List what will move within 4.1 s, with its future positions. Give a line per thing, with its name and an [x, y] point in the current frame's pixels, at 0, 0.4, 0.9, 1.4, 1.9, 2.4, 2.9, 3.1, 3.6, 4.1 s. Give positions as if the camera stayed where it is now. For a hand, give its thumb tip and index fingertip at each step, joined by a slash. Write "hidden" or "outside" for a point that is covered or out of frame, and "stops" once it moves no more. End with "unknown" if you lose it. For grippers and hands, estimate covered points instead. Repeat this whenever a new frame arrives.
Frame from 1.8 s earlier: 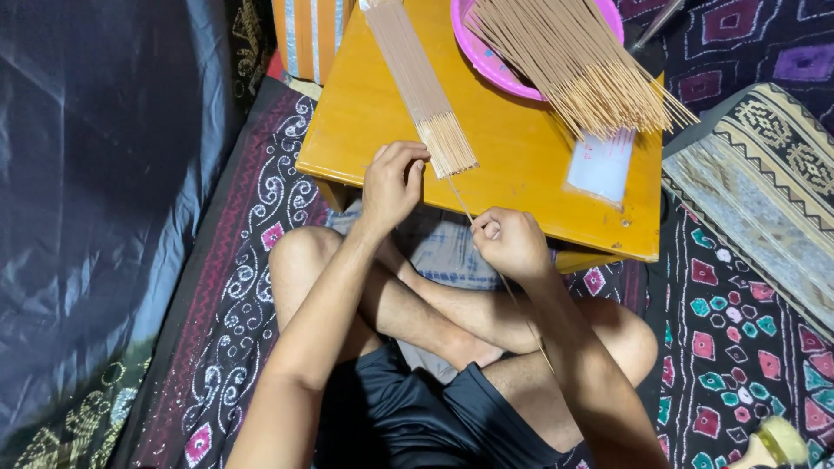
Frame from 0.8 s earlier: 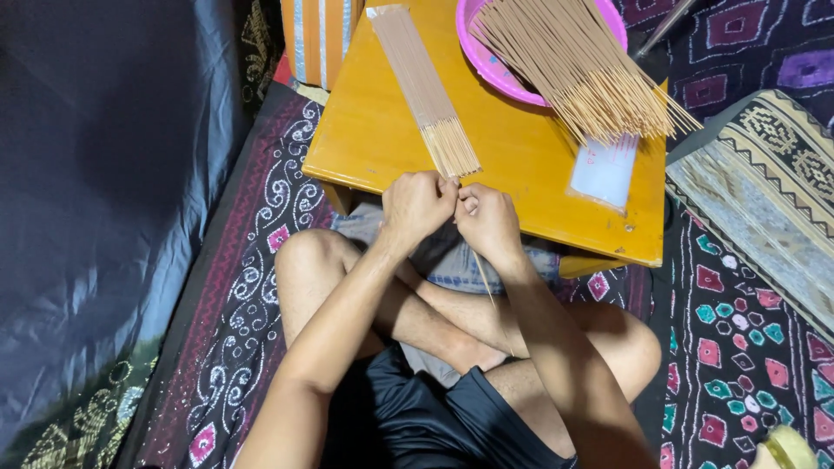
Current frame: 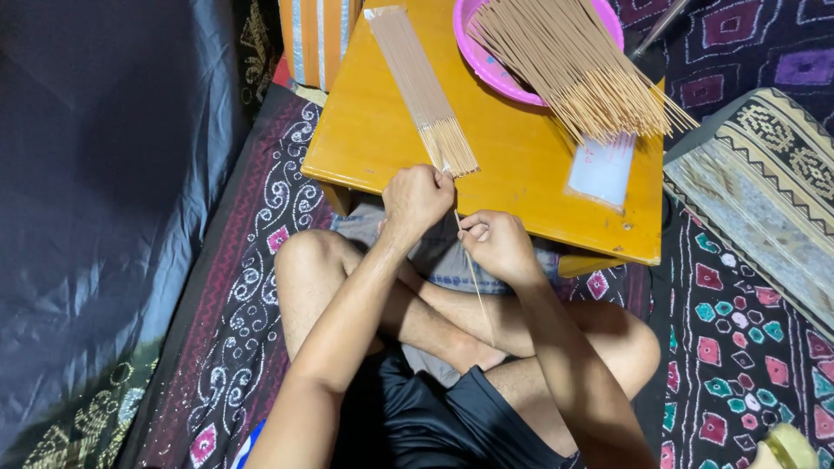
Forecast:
single incense stick: [465, 248] [471, 216] [464, 211] [436, 147] [427, 116] [438, 148] [425, 113] [428, 132] [421, 104] [419, 104]
left hand: [448, 176]/[439, 193] [457, 181]/[442, 198] [451, 181]/[438, 194] [428, 139]/[413, 124] [430, 144]/[416, 113] stops
right hand: [464, 237]/[462, 227] [472, 217]/[470, 207] [460, 211]/[464, 200] [469, 222]/[471, 213] [456, 194]/[459, 187] [480, 229]/[484, 234] [456, 191]/[462, 195] [464, 207]/[470, 210] [454, 184]/[458, 187] [454, 184]/[460, 189]

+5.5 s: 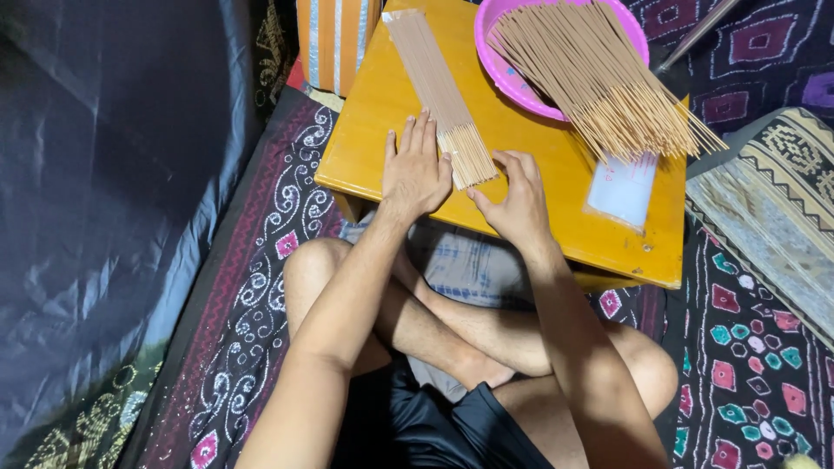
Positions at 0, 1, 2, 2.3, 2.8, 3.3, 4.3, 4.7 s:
clear packet of incense sticks: [439, 98] [439, 98] [436, 97] [440, 103] [448, 104] [445, 127] [443, 120] [443, 120]
left hand: [447, 157]/[433, 123] [448, 157]/[434, 122] [446, 154]/[433, 121] [446, 158]/[435, 129] [447, 143]/[437, 125] [451, 175]/[433, 153] [552, 148]/[553, 149] [571, 137]/[571, 145]
right hand: [472, 195]/[494, 153] [469, 193]/[486, 157] [481, 142]/[481, 136] [479, 153]/[476, 145] [473, 131]/[471, 114] [477, 156]/[469, 141] [606, 184]/[587, 188] [603, 182]/[586, 186]

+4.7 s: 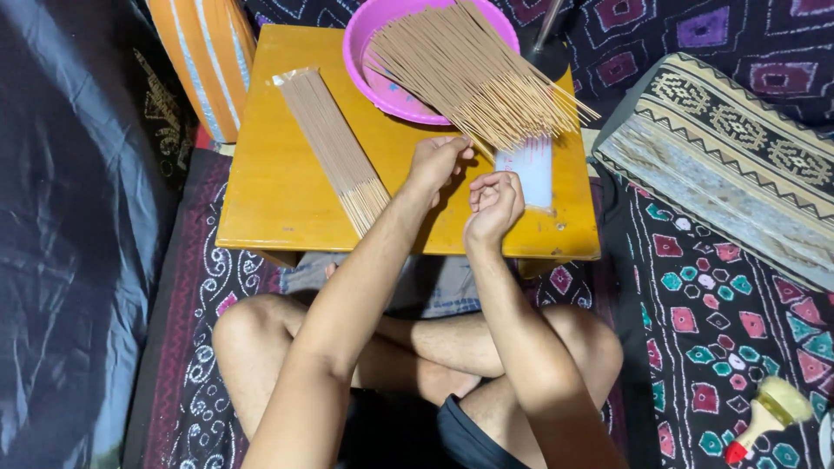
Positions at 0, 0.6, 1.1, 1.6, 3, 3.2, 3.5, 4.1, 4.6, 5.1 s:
single incense stick: hidden [426, 100] [386, 128] [289, 142] [383, 245] [400, 256] [405, 270] [452, 338] [448, 345] [433, 335]
left hand: [468, 139]/[472, 146] [465, 137]/[471, 145] [420, 187]/[428, 190] [361, 218]/[370, 217] [357, 217]/[356, 199] [331, 209]/[332, 192] [357, 219]/[360, 203] [345, 239]/[346, 225] [359, 253]/[350, 229] [372, 257]/[348, 223]
right hand: [505, 176]/[490, 184] [501, 176]/[487, 181] [485, 176]/[467, 187] [378, 240]/[369, 235] [373, 240]/[370, 229] [385, 253]/[381, 245] [375, 252]/[372, 240] [414, 293]/[413, 286] [402, 288]/[400, 282] [385, 267]/[382, 259]

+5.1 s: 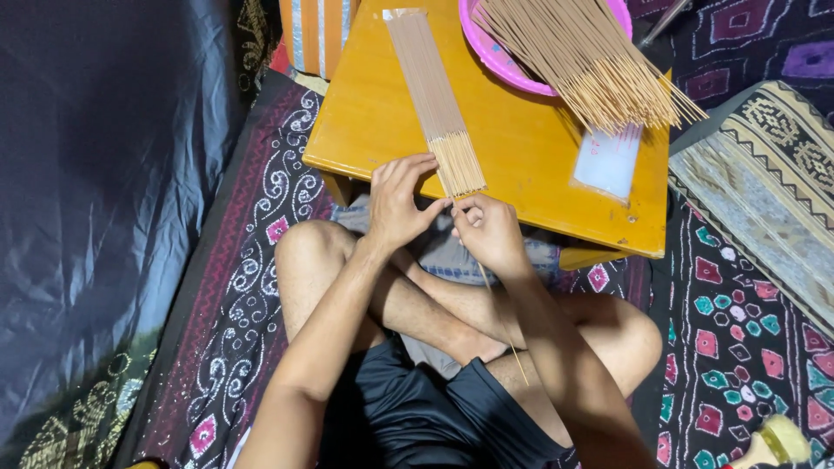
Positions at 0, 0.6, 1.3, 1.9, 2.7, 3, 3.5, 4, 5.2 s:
clear packet of incense sticks: [434, 102] [434, 102] [434, 102] [434, 102] [434, 102] [434, 102] [431, 79] [428, 68] [429, 65]
single incense stick: [489, 288] [484, 272] [480, 271] [461, 236] [451, 243] [452, 243] [455, 231] [450, 207] [445, 201]
left hand: [448, 203]/[437, 163] [440, 191]/[431, 165] [446, 185]/[447, 197] [448, 196]/[445, 205] [431, 168]/[427, 153] [432, 168]/[431, 150] [428, 159]/[423, 148] [434, 172]/[422, 155] [431, 163]/[429, 158]
right hand: [458, 214]/[454, 208] [459, 204]/[466, 193] [456, 228]/[458, 217] [453, 212]/[451, 209] [443, 204]/[438, 205] [439, 195]/[437, 198] [456, 234]/[459, 225] [455, 218]/[454, 209] [450, 227]/[453, 217]

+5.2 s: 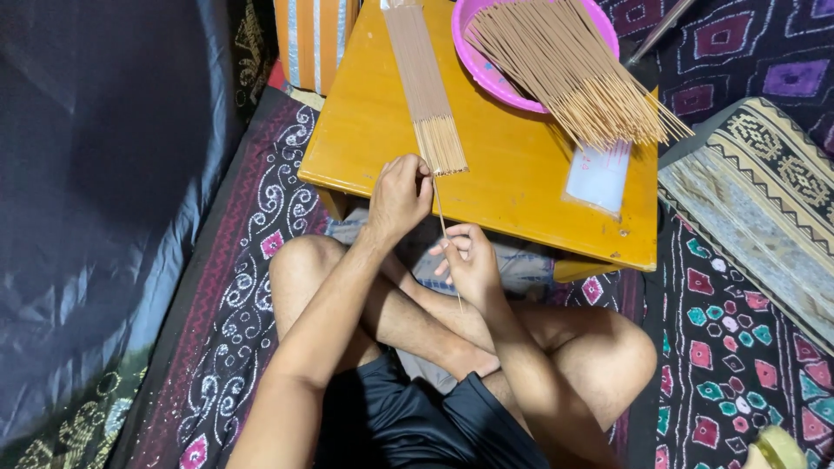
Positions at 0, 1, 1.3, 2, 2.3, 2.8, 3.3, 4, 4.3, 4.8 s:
single incense stick: [440, 216] [442, 215] [445, 213] [436, 192] [432, 184] [420, 134] [417, 129] [416, 127] [414, 116] [414, 112]
right hand: [445, 242]/[448, 232] [442, 237]/[449, 224] [448, 232]/[453, 219] [448, 244]/[443, 246] [443, 236]/[438, 238] [435, 205]/[432, 207] [437, 211]/[433, 212] [435, 210]/[432, 212] [434, 201]/[430, 201] [435, 197]/[431, 200]

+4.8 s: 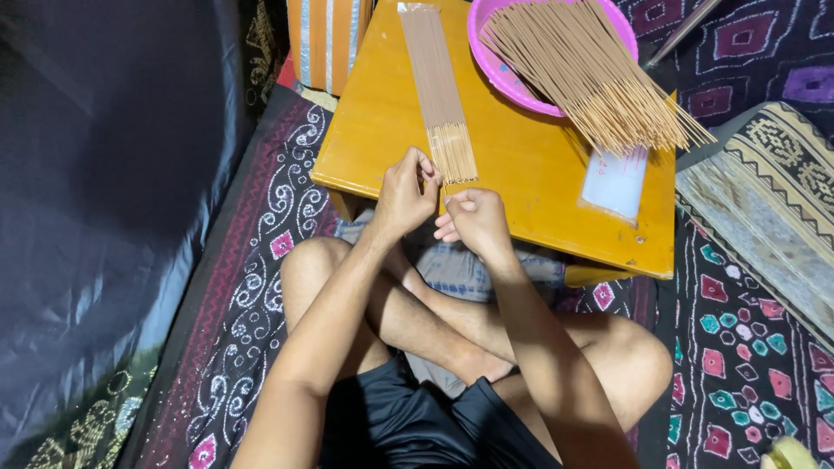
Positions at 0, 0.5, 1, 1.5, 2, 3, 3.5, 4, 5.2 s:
right hand: [448, 200]/[444, 203] [445, 193]/[442, 197] [447, 187]/[443, 189] [450, 190]/[458, 178] [445, 188]/[449, 188] [444, 189]/[454, 167] stops

